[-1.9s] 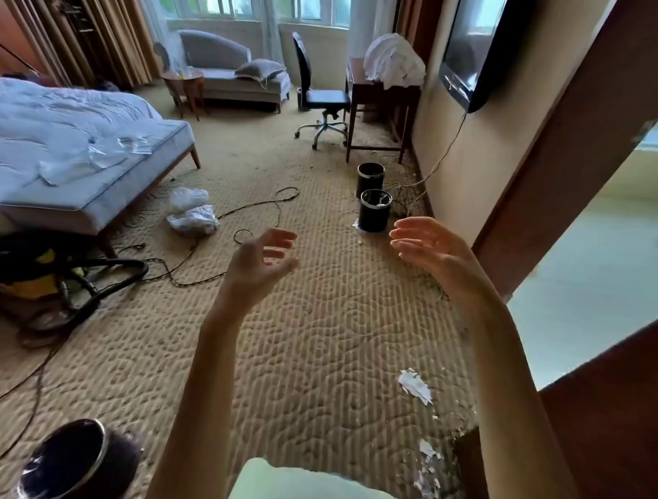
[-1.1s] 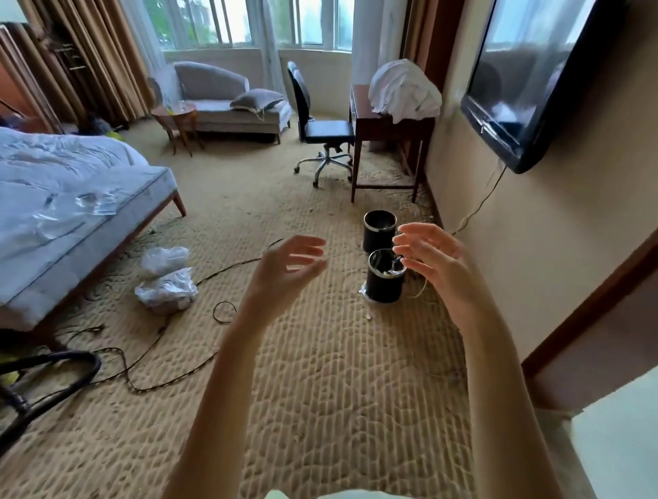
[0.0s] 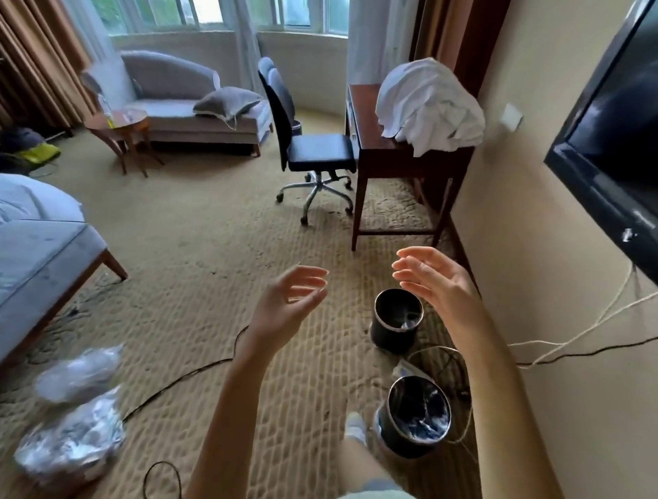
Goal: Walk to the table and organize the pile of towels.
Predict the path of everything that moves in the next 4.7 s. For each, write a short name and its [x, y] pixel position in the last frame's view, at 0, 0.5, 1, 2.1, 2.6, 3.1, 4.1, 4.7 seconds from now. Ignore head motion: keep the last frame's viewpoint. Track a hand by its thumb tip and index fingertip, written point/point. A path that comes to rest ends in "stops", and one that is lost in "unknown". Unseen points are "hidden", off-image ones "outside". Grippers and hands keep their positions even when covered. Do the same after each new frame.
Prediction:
bunch of white towels: [424, 95] [424, 95] [424, 95] [424, 95] [424, 95] [424, 95] [405, 95] [396, 90]
left hand: [330, 290]/[328, 274] [327, 128]/[327, 118] [332, 109]/[333, 101] [348, 71]/[350, 66] [378, 47]/[381, 43] [413, 52]/[420, 44] [411, 67]/[424, 61] [404, 74]/[420, 69]
right hand: [406, 262]/[395, 258] [376, 104]/[370, 105] [371, 85]/[366, 89] [372, 58]/[370, 57] [397, 39]/[397, 40] [425, 50]/[424, 48] [423, 69]/[425, 70] [403, 67]/[413, 71]

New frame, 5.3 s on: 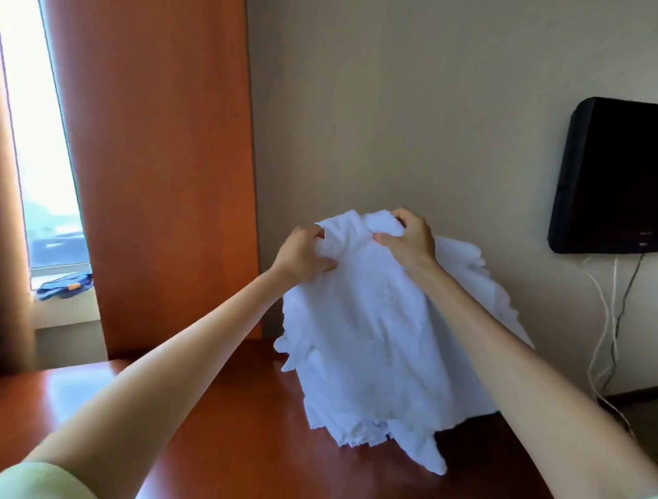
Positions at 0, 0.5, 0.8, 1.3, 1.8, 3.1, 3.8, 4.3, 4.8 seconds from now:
bunch of white towels: [370, 314] [149, 453] [149, 462] [140, 407] [122, 407] outside stops
bunch of white towels: hidden [322, 316] [322, 316] [322, 316] [322, 316] [318, 278] [95, 401] [51, 381] [51, 381]
bunch of white embroidered towels: hidden hidden hidden hidden hidden hidden [293, 344] [293, 344] [283, 364]
left hand: [334, 265]/[319, 251] [75, 409]/[56, 377] [140, 487]/[119, 389] [113, 412]/[121, 369] [141, 380]/[138, 351] [308, 278]/[310, 260] [53, 394]/[29, 377] [258, 416]/[262, 317] [263, 344]/[275, 315]
right hand: [375, 237]/[394, 231] [146, 379]/[155, 351] [156, 445]/[188, 374] [119, 405]/[154, 380] [169, 370]/[179, 343] [341, 264]/[368, 244] [76, 366]/[121, 320] [258, 352]/[258, 299] [315, 353]/[311, 322]

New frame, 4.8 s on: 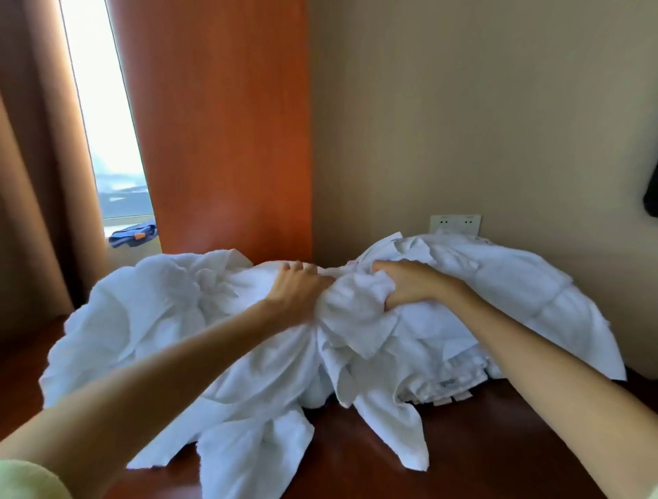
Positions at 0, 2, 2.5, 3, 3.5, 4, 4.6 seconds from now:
bunch of white embroidered towels: [344, 319] [249, 281] [249, 281] [249, 281] hidden hidden hidden
bunch of white towels: [504, 288] [450, 299] [447, 296] [260, 222] [168, 275] [172, 274] [222, 326]
left hand: [325, 298]/[337, 270] [468, 304]/[442, 261] [454, 271]/[451, 235] [231, 147]/[247, 117] [113, 267]/[111, 257] [113, 265]/[96, 245] [361, 283]/[345, 227]
right hand: [378, 310]/[372, 280] [488, 326]/[515, 317] unknown

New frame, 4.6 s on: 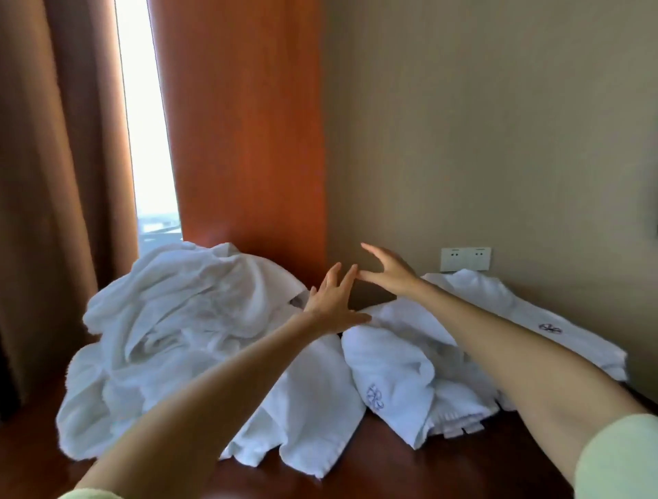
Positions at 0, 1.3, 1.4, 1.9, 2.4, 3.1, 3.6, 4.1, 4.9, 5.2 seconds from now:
white towel: [396, 365] [253, 181] [229, 216] [230, 228] [236, 292] [244, 297] stops
white towel: [463, 298] [463, 298] [463, 298] [463, 298] [463, 298] [463, 298] [452, 310] [366, 248] [204, 239] [205, 237]
left hand: [370, 314]/[354, 263] [234, 157]/[223, 128] [195, 211]/[199, 164] [194, 220]/[216, 182] [219, 253]/[222, 243] [412, 307]/[390, 264] [433, 314]/[426, 296] [337, 219]/[332, 199] [213, 249]/[199, 219] [221, 226]/[225, 195]
right hand: [352, 271]/[361, 244] [273, 250]/[298, 213] [240, 257]/[257, 235] [228, 222]/[232, 222] [246, 270]/[244, 264] [439, 298]/[454, 279] [455, 307]/[495, 286] [412, 309]/[437, 267] [218, 264]/[232, 236] [270, 247]/[276, 237]

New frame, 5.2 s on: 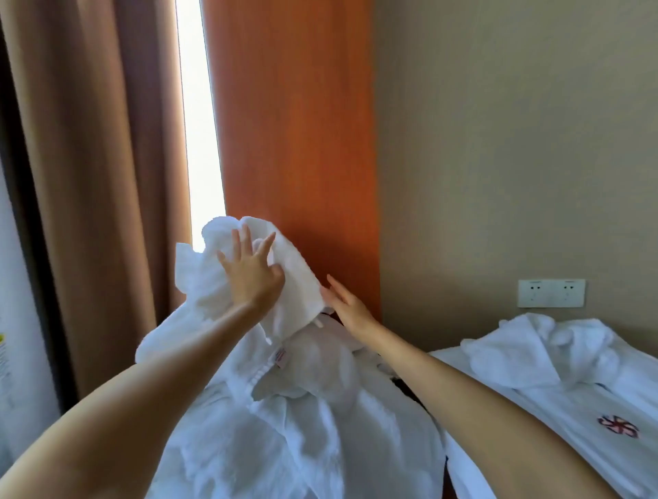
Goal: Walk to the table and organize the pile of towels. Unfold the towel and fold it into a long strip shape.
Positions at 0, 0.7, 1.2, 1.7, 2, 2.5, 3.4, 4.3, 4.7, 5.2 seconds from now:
white towel with red flower: [540, 352] [540, 352] [544, 343] [470, 420] outside [378, 498] outside outside outside outside
left hand: [269, 265]/[273, 231] [507, 358]/[475, 318] [526, 369]/[510, 344] [456, 398]/[436, 398] outside/[329, 478] [331, 472]/[326, 469] outside/[388, 464] outside outside outside
right hand: [320, 287]/[327, 273] [553, 336]/[591, 313] [554, 352]/[590, 321] [509, 390]/[521, 399] outside/[407, 483] [382, 482]/[402, 452] [407, 484]/[425, 460] outside outside outside

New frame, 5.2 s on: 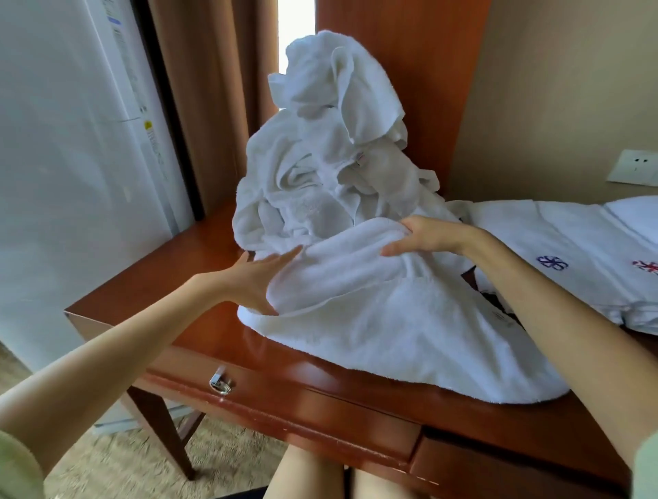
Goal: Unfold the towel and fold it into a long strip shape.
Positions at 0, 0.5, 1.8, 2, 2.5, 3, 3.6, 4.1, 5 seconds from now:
white towel with red flower: [380, 303] [336, 246] [338, 314] [343, 330] [323, 328] [297, 312] [345, 301] [326, 315] [284, 302]
left hand: [279, 318]/[299, 242] [256, 209]/[248, 188] [414, 420]/[417, 417] [438, 357]/[448, 361] [418, 319]/[422, 311] [424, 284]/[412, 272] [351, 260]/[329, 265] [306, 263]/[308, 245] [232, 258]/[238, 236]
right hand: [377, 253]/[378, 249] [404, 201]/[407, 185] [432, 232]/[433, 211] [424, 260]/[418, 248] [433, 315]/[431, 290] [423, 297]/[434, 286] [443, 278]/[431, 303] [345, 288]/[345, 266] [279, 260]/[276, 255]

